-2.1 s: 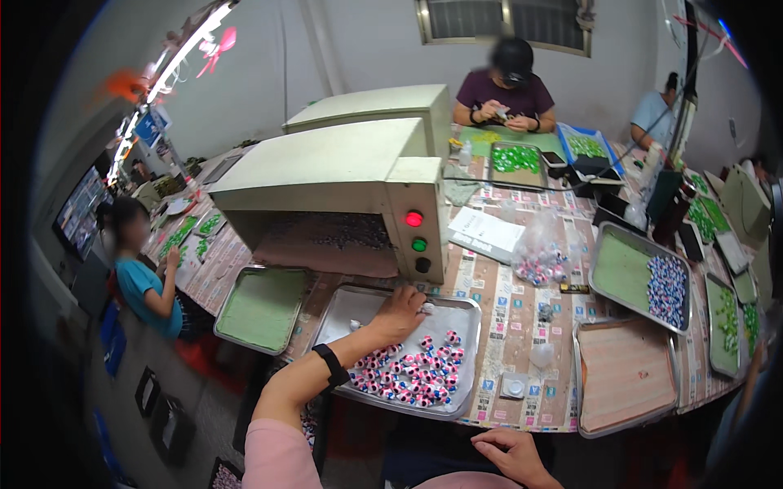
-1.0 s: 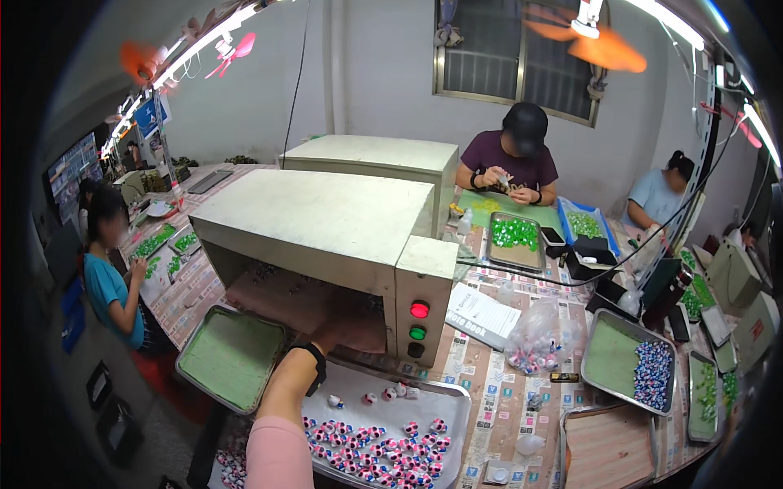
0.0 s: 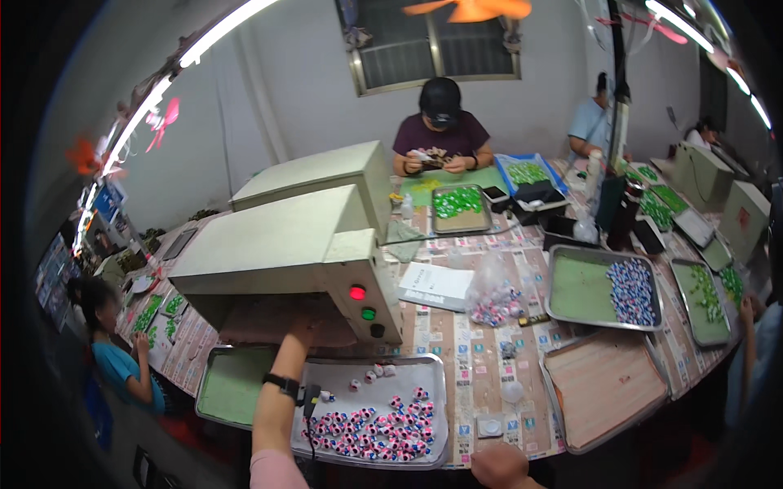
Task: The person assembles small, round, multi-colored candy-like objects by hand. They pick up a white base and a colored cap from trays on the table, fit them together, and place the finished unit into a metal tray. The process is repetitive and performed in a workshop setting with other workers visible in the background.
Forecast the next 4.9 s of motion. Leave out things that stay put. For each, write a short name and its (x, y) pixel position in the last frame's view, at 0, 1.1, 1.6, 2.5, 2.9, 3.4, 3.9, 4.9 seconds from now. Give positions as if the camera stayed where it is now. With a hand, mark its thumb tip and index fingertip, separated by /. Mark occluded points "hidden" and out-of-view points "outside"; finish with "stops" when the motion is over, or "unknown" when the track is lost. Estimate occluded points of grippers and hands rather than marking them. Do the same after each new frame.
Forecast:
round white-and-pink base: (355, 385) (355, 385) (355, 385) (355, 385) (355, 385) hidden hidden (493, 472)
round white-and-pink base: (369, 377) (369, 377) (369, 377) (369, 377) hidden hidden hidden (481, 487)
round white-and-pink base: (389, 370) (389, 370) (389, 370) (389, 370) (389, 370) (389, 370) (386, 361) outside
left hand: (301, 309)/(307, 312) (593, 417)/(594, 407) (595, 405)/(593, 395) (543, 438)/(550, 421) (336, 389)/(333, 371) (385, 378)/(383, 355) (377, 362)/(377, 350) (487, 471)/(509, 471)

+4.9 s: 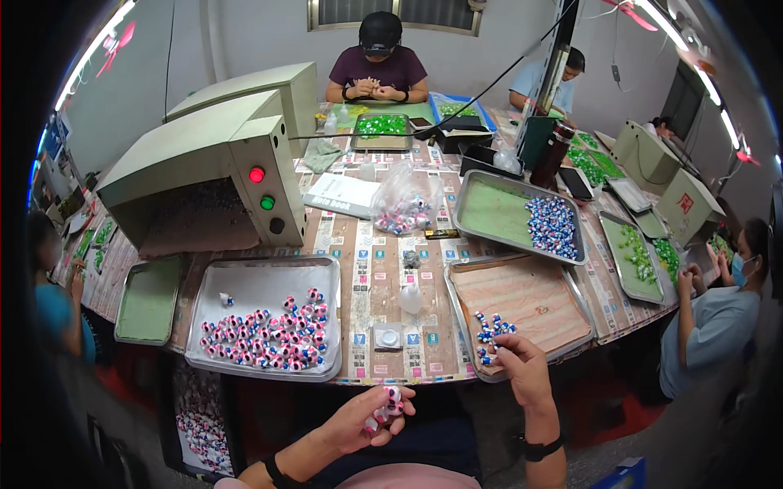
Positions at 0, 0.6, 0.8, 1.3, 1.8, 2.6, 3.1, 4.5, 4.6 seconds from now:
round white-and-pink base: (393, 395) (377, 396) (369, 399) (369, 402) (367, 392) (373, 395) (336, 377) hidden hidden
round white-and-pink base: (382, 414) (377, 410) (371, 413) (361, 419) hidden hidden hidden (373, 412) (373, 410)
round white-and-pink base: (371, 425) (364, 425) (360, 429) (358, 434) (358, 427) hidden hidden (355, 439) (354, 438)
small blue-and-white cap: (494, 344) (423, 362) (413, 348) (400, 336) (398, 342) (391, 392) (361, 375) hidden hidden
left hand: (384, 391)/(411, 395) (373, 389)/(397, 384) (366, 389)/(389, 386) (366, 399)/(384, 389) (370, 396)/(382, 382) (381, 400)/(387, 386) (352, 384)/(352, 372) (373, 415)/(384, 399) (372, 415)/(383, 398)
right hand: (496, 353)/(495, 340) (428, 364)/(423, 351) (415, 355)/(413, 344) (403, 338)/(400, 331) (403, 347)/(401, 337) (397, 398)/(393, 386) (415, 382)/(409, 371) (495, 345)/(494, 335) (495, 345)/(494, 335)

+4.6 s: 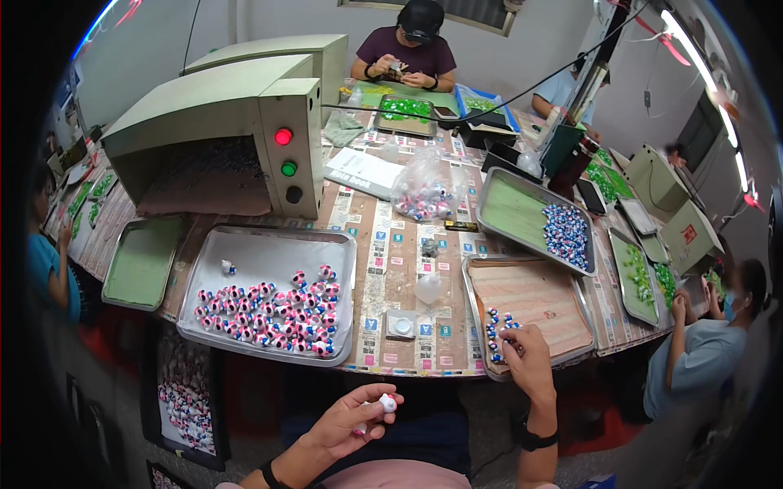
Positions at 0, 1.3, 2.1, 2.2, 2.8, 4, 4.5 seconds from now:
round white-and-pink base: (388, 402) (386, 393) (390, 384) (390, 385) (395, 393) hidden hidden
round white-and-pink base: hidden hidden hidden hidden (372, 399) (341, 375) (387, 389)
round white-and-pink base: (360, 429) (365, 415) (366, 413) (366, 414) hidden (330, 396) (368, 413)
small blue-and-white cap: (502, 339) (412, 324) (400, 382) (401, 382) (405, 390) hidden hidden
left hand: (380, 405)/(391, 388) (375, 390)/(389, 380) (379, 390)/(389, 374) (380, 391)/(389, 375) (389, 398)/(397, 382) (343, 376)/(357, 358) (377, 384)/(397, 376)
right hand: (505, 345)/(504, 334) (413, 329)/(411, 319) (406, 389)/(404, 372) (406, 389)/(404, 373) (409, 396)/(405, 383) (507, 354)/(507, 345) (490, 351)/(491, 341)

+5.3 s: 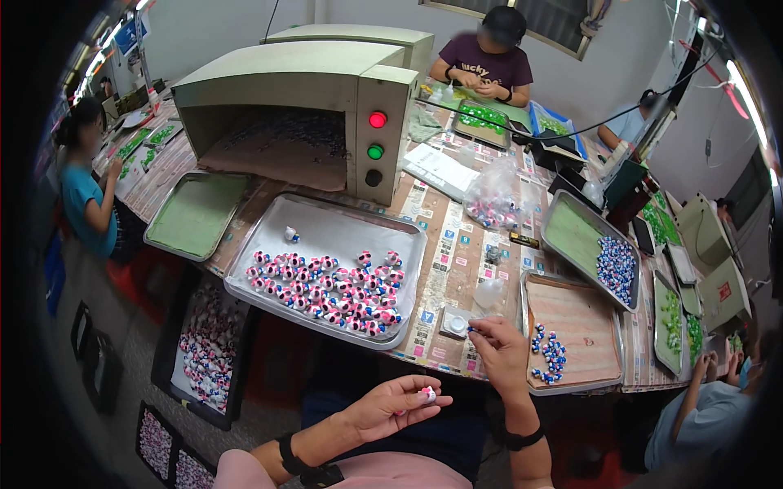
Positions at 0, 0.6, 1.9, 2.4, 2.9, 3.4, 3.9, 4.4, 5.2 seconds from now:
round white-and-pink base: (427, 395) (430, 386) (441, 387) (343, 321) hidden hidden hidden hidden hidden
round white-and-pink base: hidden hidden hidden hidden hidden (386, 374) (417, 381) (420, 380) (430, 382)
small blue-and-white cap: (471, 329) (463, 326) (451, 389) (353, 321) hidden hidden hidden hidden hidden
small blue-and-white cap: hidden hidden hidden hidden (536, 373) (523, 363) (470, 328) (465, 327) (441, 381)
left hand: (424, 394)/(437, 385) (424, 384)/(438, 375) (438, 388)/(445, 379) (358, 327)/(359, 313) (355, 319)/(356, 306) (393, 387)/(399, 360) (418, 383)/(430, 373) (419, 379)/(430, 366) (425, 387)/(434, 371)
right hand: (473, 335)/(473, 325) (466, 331)/(466, 323) (455, 395)/(454, 382) (522, 380)/(523, 372) (543, 379)/(545, 367) (527, 366)/(523, 359) (473, 336)/(474, 327) (467, 332)/(466, 323) (444, 388)/(443, 374)

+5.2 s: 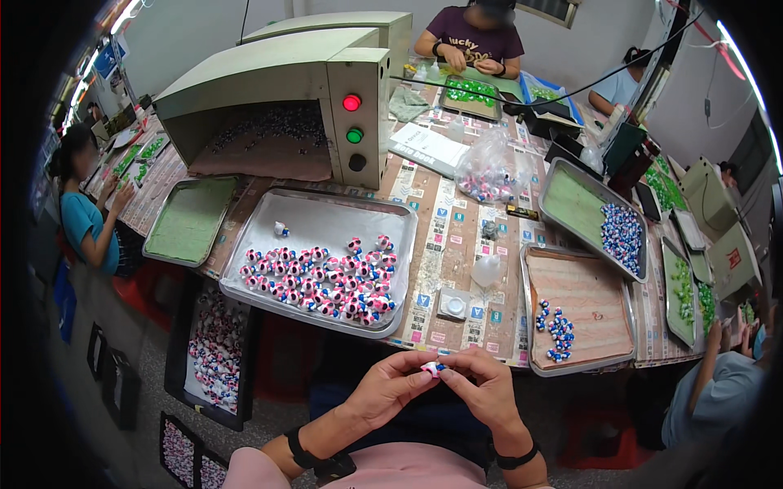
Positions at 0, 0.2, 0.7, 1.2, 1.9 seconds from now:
round white-and-pink base: (429, 369) (428, 373) (432, 373) (317, 292) hidden
small blue-and-white cap: (440, 367) (438, 370) (442, 369) (326, 290) hidden
left hand: (424, 374)/(433, 356) (425, 377)/(432, 360) (424, 372)/(434, 364) (328, 299)/(323, 283) (271, 301)/(273, 301)
right hand: (444, 375)/(443, 360) (443, 377)/(441, 362) (447, 374)/(444, 361) (445, 375)/(442, 366) (429, 392)/(425, 384)

